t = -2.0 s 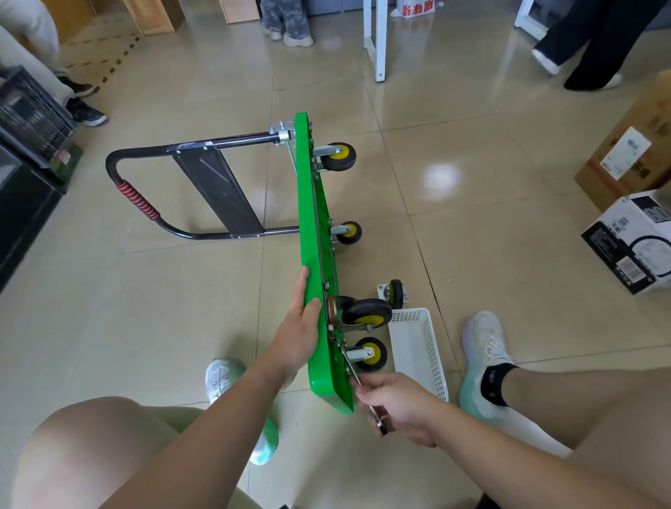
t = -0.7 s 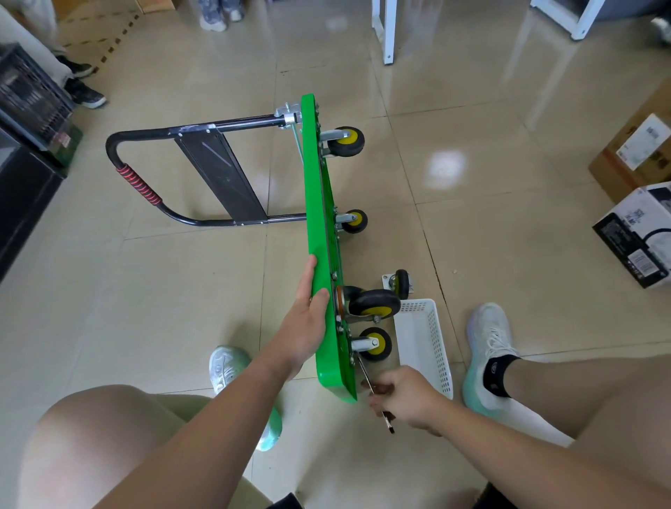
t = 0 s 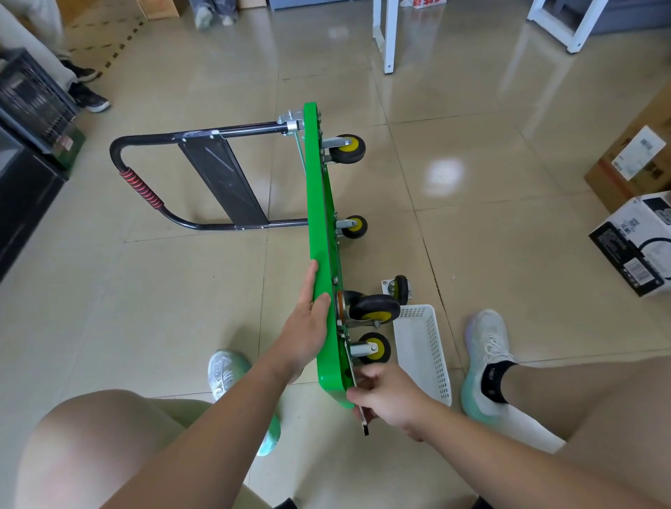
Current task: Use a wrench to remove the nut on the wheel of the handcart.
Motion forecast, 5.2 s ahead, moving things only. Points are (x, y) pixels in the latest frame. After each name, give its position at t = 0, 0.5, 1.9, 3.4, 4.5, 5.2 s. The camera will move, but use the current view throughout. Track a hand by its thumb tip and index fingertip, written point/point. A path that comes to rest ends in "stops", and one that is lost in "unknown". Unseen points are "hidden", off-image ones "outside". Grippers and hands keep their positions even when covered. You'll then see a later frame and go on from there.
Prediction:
silver combination wrench: (355, 386) (351, 373) (359, 383) (358, 385) (362, 390) (359, 385)
right hand: (348, 394)/(342, 381) (349, 390)/(339, 371) (354, 391)/(345, 376) (350, 388)/(346, 389) (352, 394)/(349, 396) (349, 385)/(346, 383)

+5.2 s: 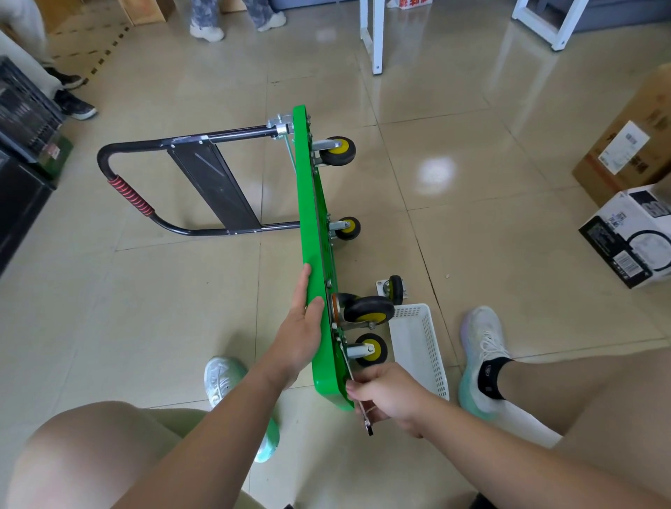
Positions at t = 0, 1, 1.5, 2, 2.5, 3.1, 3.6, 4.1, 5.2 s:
right hand: (346, 388)/(342, 386) (354, 401)/(354, 407) (351, 398)/(343, 390) (352, 392)/(344, 386) (347, 385)/(337, 369) (360, 403)/(352, 396) (347, 391)/(341, 387) (348, 392)/(342, 377) (348, 396)/(342, 393)

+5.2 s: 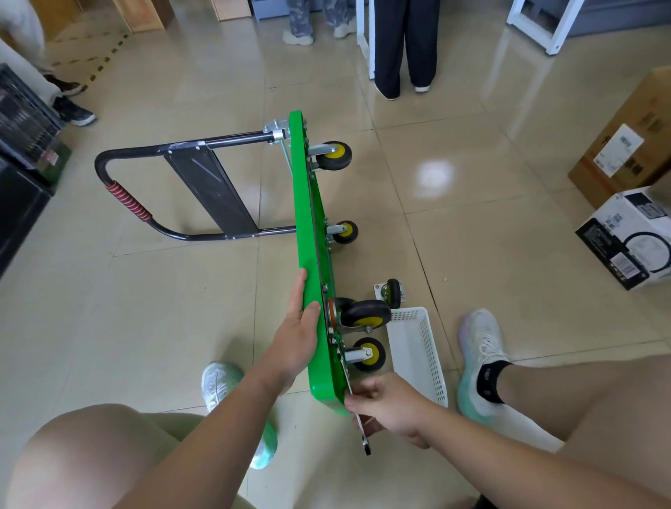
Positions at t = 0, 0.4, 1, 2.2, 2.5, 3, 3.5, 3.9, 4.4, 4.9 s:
silver combination wrench: (353, 400) (352, 389) (357, 376) (347, 372) (353, 367) (358, 398) (348, 393) (347, 380) (348, 384) (357, 386)
right hand: (344, 401)/(339, 398) (343, 392)/(338, 384) (361, 392)/(350, 380) (347, 382)/(337, 372) (359, 377)/(348, 370) (350, 399)/(344, 399) (334, 388)/(332, 390) (333, 368)/(335, 376) (336, 374)/(335, 384) (349, 383)/(347, 393)

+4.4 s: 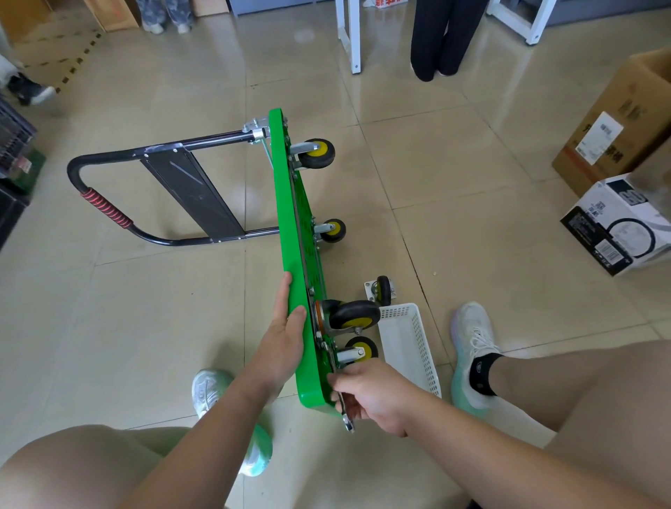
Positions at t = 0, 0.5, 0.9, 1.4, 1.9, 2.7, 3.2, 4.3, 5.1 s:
silver combination wrench: (339, 388) (347, 390) (341, 383) (353, 393) (343, 397) (338, 368) (348, 399) (343, 382) (345, 400)
right hand: (326, 379)/(325, 389) (340, 387)/(338, 397) (337, 391)/(330, 384) (349, 399)/(340, 393) (333, 391)/(332, 405) (336, 382)/(328, 383) (341, 398)/(341, 409) (340, 390)/(331, 366) (334, 404)/(331, 386)

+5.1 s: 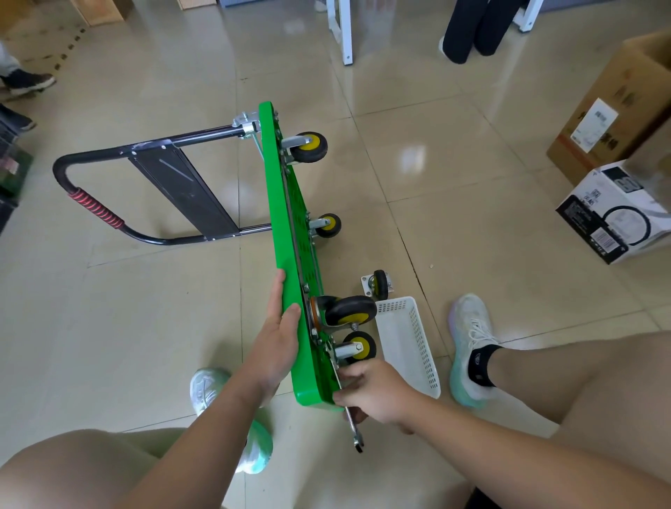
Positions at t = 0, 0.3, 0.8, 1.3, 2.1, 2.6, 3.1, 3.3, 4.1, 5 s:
silver combination wrench: (343, 397) (338, 392) (334, 377) (338, 359) (349, 399) (337, 395) (337, 374) (346, 382) (334, 386) (347, 402)
right hand: (332, 401)/(329, 382) (326, 387)/(326, 386) (320, 371)/(321, 377) (344, 377)/(328, 367) (344, 399)/(339, 395) (330, 382)/(325, 386) (335, 382)/(323, 360) (343, 387)/(332, 377) (321, 374)/(326, 379) (340, 394)/(336, 394)

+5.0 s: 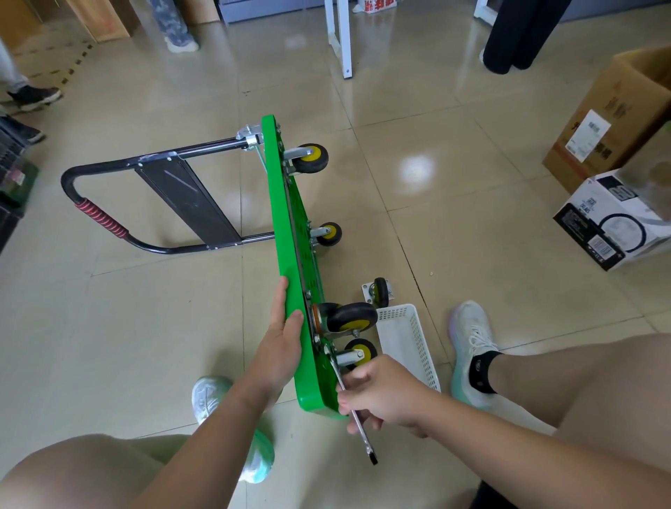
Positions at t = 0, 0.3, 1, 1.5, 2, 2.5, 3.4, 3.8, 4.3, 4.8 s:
silver combination wrench: (349, 404) (341, 397) (340, 363) (363, 344) (405, 329) (392, 312) (325, 280) stops
left hand: (295, 308)/(286, 273) (294, 309)/(285, 274) (297, 308)/(287, 270) (296, 308)/(287, 272) (295, 309)/(290, 272) (301, 293)/(292, 253) (299, 297)/(289, 257) stops
right hand: (342, 399)/(338, 399) (330, 390)/(328, 393) (339, 377)/(327, 366) (374, 363)/(379, 371) (402, 334)/(403, 339) (402, 331)/(405, 329) (360, 285)/(361, 295) (307, 280)/(319, 296) (304, 292)/(308, 289) (305, 297)/(305, 287)

